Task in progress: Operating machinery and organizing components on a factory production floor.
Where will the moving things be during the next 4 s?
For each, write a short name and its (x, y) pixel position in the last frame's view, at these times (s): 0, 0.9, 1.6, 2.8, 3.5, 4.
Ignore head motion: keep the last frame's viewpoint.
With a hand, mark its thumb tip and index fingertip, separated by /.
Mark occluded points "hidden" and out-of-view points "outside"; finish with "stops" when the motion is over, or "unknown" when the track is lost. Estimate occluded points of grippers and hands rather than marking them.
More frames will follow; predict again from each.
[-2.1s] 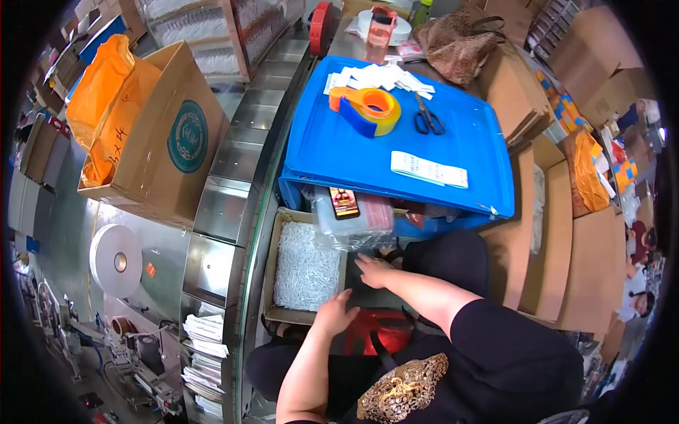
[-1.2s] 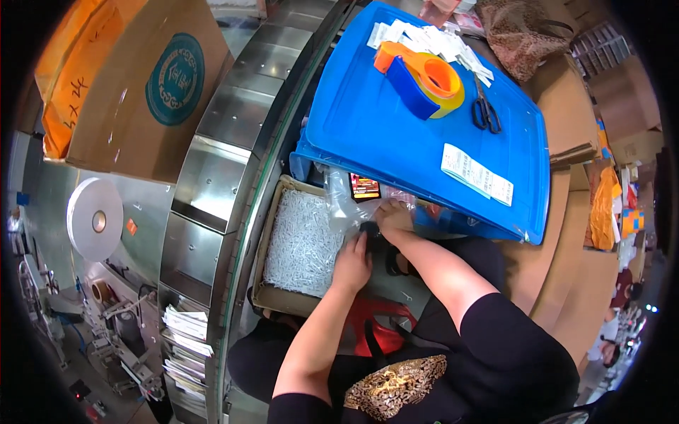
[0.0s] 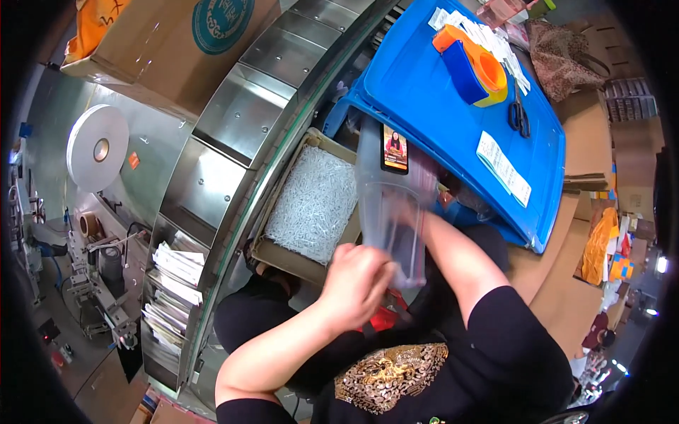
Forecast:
clear plastic zip bag: (393, 231) (339, 219) (348, 216) (369, 211) (355, 216) (349, 218)
left hand: (411, 267)/(411, 265) (327, 260)/(326, 257) (340, 260)/(337, 256) (358, 253)/(356, 248) (341, 250)/(339, 246) (336, 250)/(333, 246)
right hand: (404, 207)/(398, 193) (420, 124)/(416, 104) (430, 129)/(429, 120) (474, 140)/(463, 122) (420, 154)/(425, 145) (416, 148)/(423, 143)

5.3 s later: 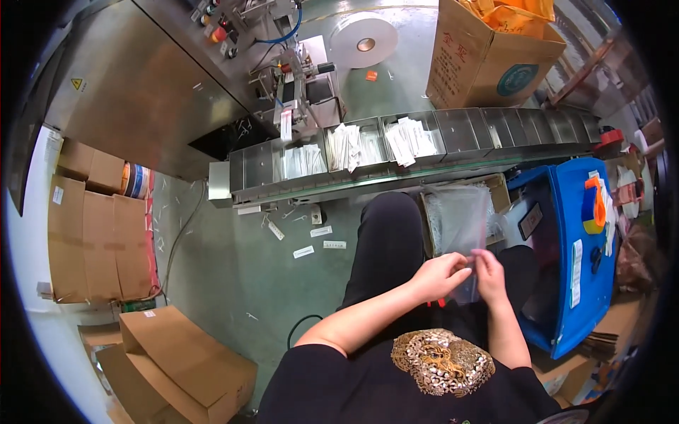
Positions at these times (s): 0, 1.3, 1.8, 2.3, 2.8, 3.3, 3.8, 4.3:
clear plastic zip bag: (463, 225) (486, 214) stops
white paper packets: (328, 237) hidden hidden hidden (334, 180) (347, 138) hidden hidden
left hand: (469, 270)/(464, 264) (338, 240)/(334, 235) (334, 252)/(329, 247) (341, 255)/(335, 249) (343, 201)/(327, 179) (374, 152)/(358, 130) (382, 164)/(368, 145) (351, 159)/(349, 154)
right hand: (478, 257)/(474, 251) (525, 308)/(531, 286) (525, 302)/(530, 280) (520, 303)/(525, 283) (512, 301)/(519, 281) (505, 305)/(515, 285) (502, 304)/(511, 288) (492, 300)/(502, 285)

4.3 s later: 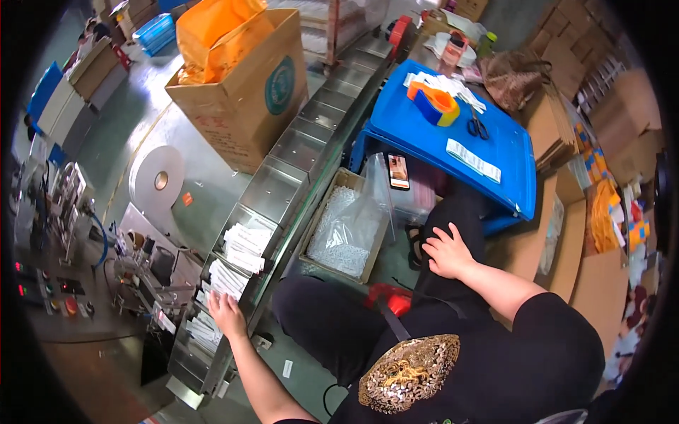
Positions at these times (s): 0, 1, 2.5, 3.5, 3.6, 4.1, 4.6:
white paper packets: (287, 369) (287, 369) (287, 369) (278, 376) (278, 376) (272, 381) (194, 341)
left hand: (229, 297)/(225, 294) (233, 297)/(209, 293) (324, 364)/(315, 362) (273, 367)/(273, 370) (273, 367)/(273, 370) (280, 376)/(276, 377) (206, 345)/(198, 347)
right hand: (433, 261)/(427, 244) (428, 256)/(424, 241) (421, 216)/(406, 203) (437, 189)/(421, 173) unknown

